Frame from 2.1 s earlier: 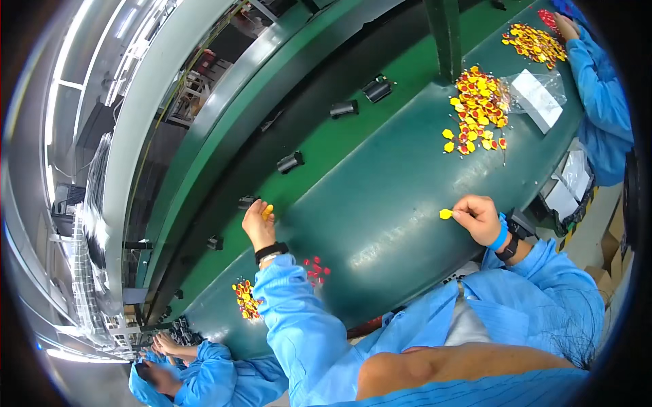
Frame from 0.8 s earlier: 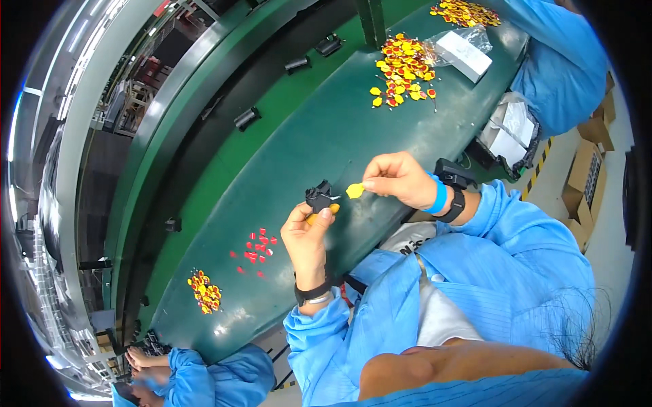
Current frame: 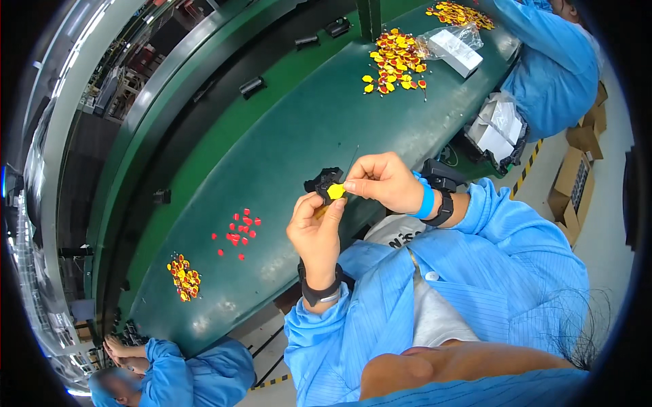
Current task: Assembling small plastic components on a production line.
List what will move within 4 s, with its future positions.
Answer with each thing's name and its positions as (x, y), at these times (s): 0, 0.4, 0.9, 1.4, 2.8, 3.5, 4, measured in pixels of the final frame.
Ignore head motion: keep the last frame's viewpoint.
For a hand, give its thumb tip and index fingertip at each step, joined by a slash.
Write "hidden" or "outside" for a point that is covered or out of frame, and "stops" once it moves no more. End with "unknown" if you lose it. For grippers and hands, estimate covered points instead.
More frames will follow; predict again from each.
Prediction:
black plastic housing: (325, 183) (323, 183) (323, 185) (315, 188) (282, 20) stops
yellow hexagonal cap with wire: (336, 191) (334, 192) (332, 194) (332, 198) (294, 16) stops
yellow hexagonal cap with wire: hidden hidden hidden hidden (339, 86) (322, 175) (333, 180)
left hand: (340, 202)/(330, 197) (336, 201)/(330, 203) (331, 202)/(329, 204) (336, 208)/(330, 213) (267, 117)/(268, 113) (313, 181)/(314, 178) (241, 243)/(238, 241)
right hand: (348, 186)/(351, 190) (346, 190)/(353, 195) (344, 195)/(348, 193) (339, 202)/(332, 191) (345, 90)/(347, 95) (331, 175)/(334, 181) (345, 181)/(349, 186)

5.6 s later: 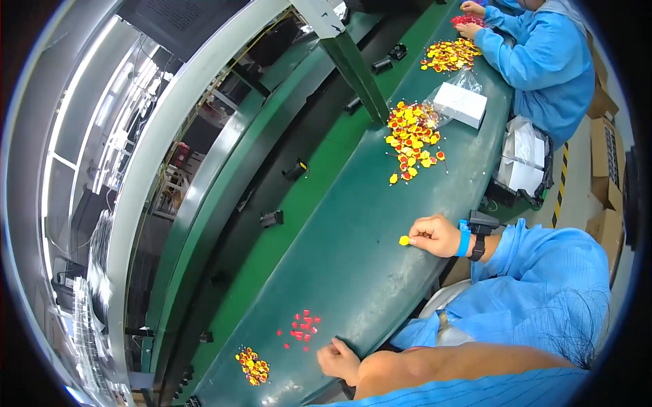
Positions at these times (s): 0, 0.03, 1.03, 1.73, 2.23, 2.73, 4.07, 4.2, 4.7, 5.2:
black plastic housing: (206, 337) (206, 337) (206, 337) (206, 337) (206, 337) (206, 337) (289, 295) (323, 297) (369, 304) (367, 308)
yellow hexagonal cap with wire: (404, 240) (402, 242) (398, 246) (396, 251) (392, 253) (386, 251) (367, 268) (357, 288) (373, 313) (372, 314)
left hand: (334, 342)/(338, 351) (333, 342)/(338, 351) (335, 343)/(340, 353) (336, 338)/(339, 348) (337, 340)/(340, 350) (260, 354)/(266, 358) (291, 300)/(293, 300) (332, 302)/(331, 301) (386, 305)/(380, 303) (390, 308)/(384, 306)
right hand: (410, 243)/(413, 242) (411, 243)/(413, 243) (409, 240)/(413, 240) (411, 235)/(414, 236) (413, 236)/(417, 237) (415, 237)/(419, 238) (403, 253)/(405, 253) (391, 269)/(393, 270) (394, 295)/(400, 295) (395, 298)/(401, 296)

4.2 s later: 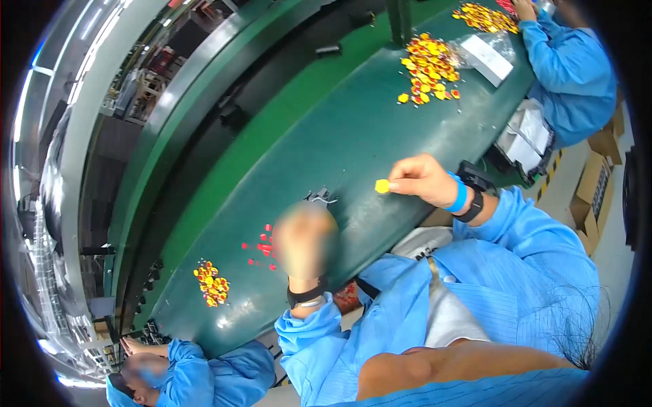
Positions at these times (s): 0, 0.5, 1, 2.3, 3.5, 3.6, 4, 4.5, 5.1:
black plastic housing: (319, 198) (384, 219) (380, 223) (378, 203) (239, 156) stops
yellow hexagonal cap with wire: (382, 186) (397, 224) (388, 228) (388, 217) (241, 152) stops
yellow hexagonal cap with wire: hidden hidden hidden hidden (397, 100) (393, 94) (369, 121) (357, 172) (352, 179)
left hand: (317, 211)/(317, 210) (376, 227)/(370, 224) (380, 231)/(373, 227) (379, 222)/(373, 222) (238, 183)/(233, 176) (249, 187)/(249, 180) (352, 177)/(355, 172) (356, 176)/(358, 176) (350, 187)/(349, 183)
right hand: (392, 187)/(392, 189) (390, 217)/(394, 219) (389, 221)/(394, 221) (383, 218)/(380, 205) (409, 100)/(405, 97) (404, 97)/(403, 94) (380, 126)/(380, 123) (371, 172)/(369, 168) (362, 180)/(358, 180)

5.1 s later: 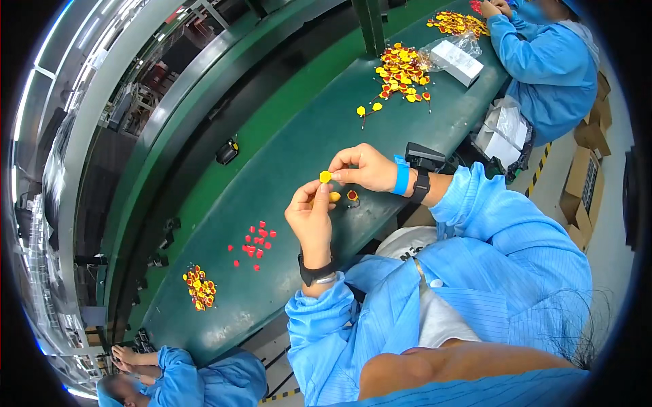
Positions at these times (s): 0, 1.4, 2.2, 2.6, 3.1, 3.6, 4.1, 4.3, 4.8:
yellow hexagonal cap with wire: (325, 177) (358, 175) (368, 169) (376, 160) (376, 162) stops
left hand: (323, 184)/(323, 181) (254, 267)/(254, 266) (242, 265)/(234, 268) (308, 247)/(306, 249) (327, 229)/(325, 234) (326, 230)/(324, 231) (192, 212)/(194, 210) (196, 201)/(198, 200) (180, 222)/(185, 228)
right hand: (334, 177)/(331, 178) (365, 173)/(368, 178) (374, 166)/(376, 171) (383, 157)/(384, 163) stops

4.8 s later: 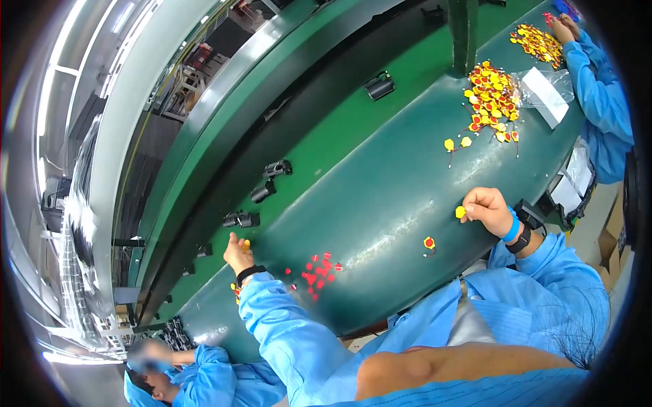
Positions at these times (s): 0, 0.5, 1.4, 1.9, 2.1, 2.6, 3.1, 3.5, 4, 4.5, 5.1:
black plastic housing: (233, 219) (239, 214) (257, 200) (393, 249) (412, 262) (449, 301) (414, 265) (415, 264) (417, 271) (412, 277) (411, 283)
yellow hexagonal cap with wire: (461, 212) (459, 211) (456, 212) (421, 231) (435, 236) (437, 260) (446, 220) (434, 272) (429, 282) (423, 287) (418, 292)
left hand: (231, 231)/(235, 236) (237, 216)/(241, 219) (262, 203)/(259, 207) (375, 261)/(378, 259) (401, 272)/(409, 267) (433, 301)/(438, 280) (419, 280)/(409, 281) (418, 282)/(410, 285) (424, 289)/(416, 290) (420, 294)/(413, 301) (416, 298)/(408, 307)
right hand: (467, 207)/(466, 210) (467, 207)/(466, 211) (464, 207)/(463, 211) (432, 229)/(420, 231) (445, 231)/(436, 236) (442, 257)/(440, 265) (457, 223)/(452, 225) (442, 269)/(444, 268) (440, 279)/(446, 276) (435, 286)/(442, 281) (429, 290)/(433, 284)

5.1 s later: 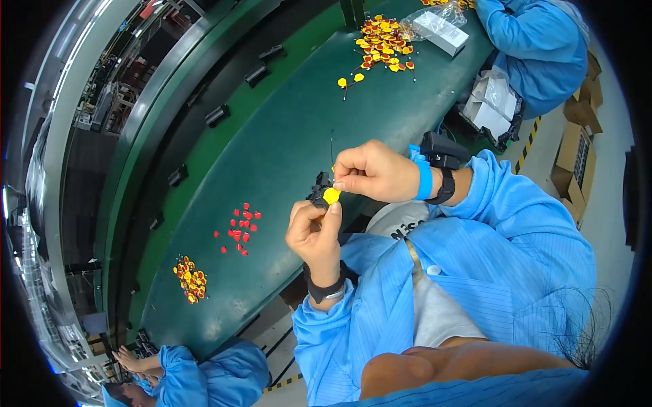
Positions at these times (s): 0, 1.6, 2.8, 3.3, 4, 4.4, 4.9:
black plastic housing: (322, 188) (312, 179) (309, 150) (283, 37) (287, 25) stops
yellow hexagonal cap with wire: (331, 195) (319, 181) (326, 162) (287, 40) (291, 31) stops
yellow hexagonal cap with wire: (359, 77) (359, 77) (359, 77) (359, 77) (322, 73) (300, 72) (288, 108)
yellow cap with red insert: (342, 82) (342, 82) (342, 82) (342, 82) (342, 82) (301, 97) (305, 137)
left hand: (334, 205)/(327, 215) (332, 196)/(326, 203) (324, 193)/(313, 169) (287, 200)/(284, 190) (308, 205)/(309, 197) (309, 210)/(313, 203) (301, 154)/(298, 148)
right hand: (341, 188)/(345, 184) (332, 187)/(347, 183) (330, 187)/(332, 177) (294, 52)/(291, 47) (346, 94)/(351, 81) (305, 80)/(306, 78) (300, 113)/(302, 112)

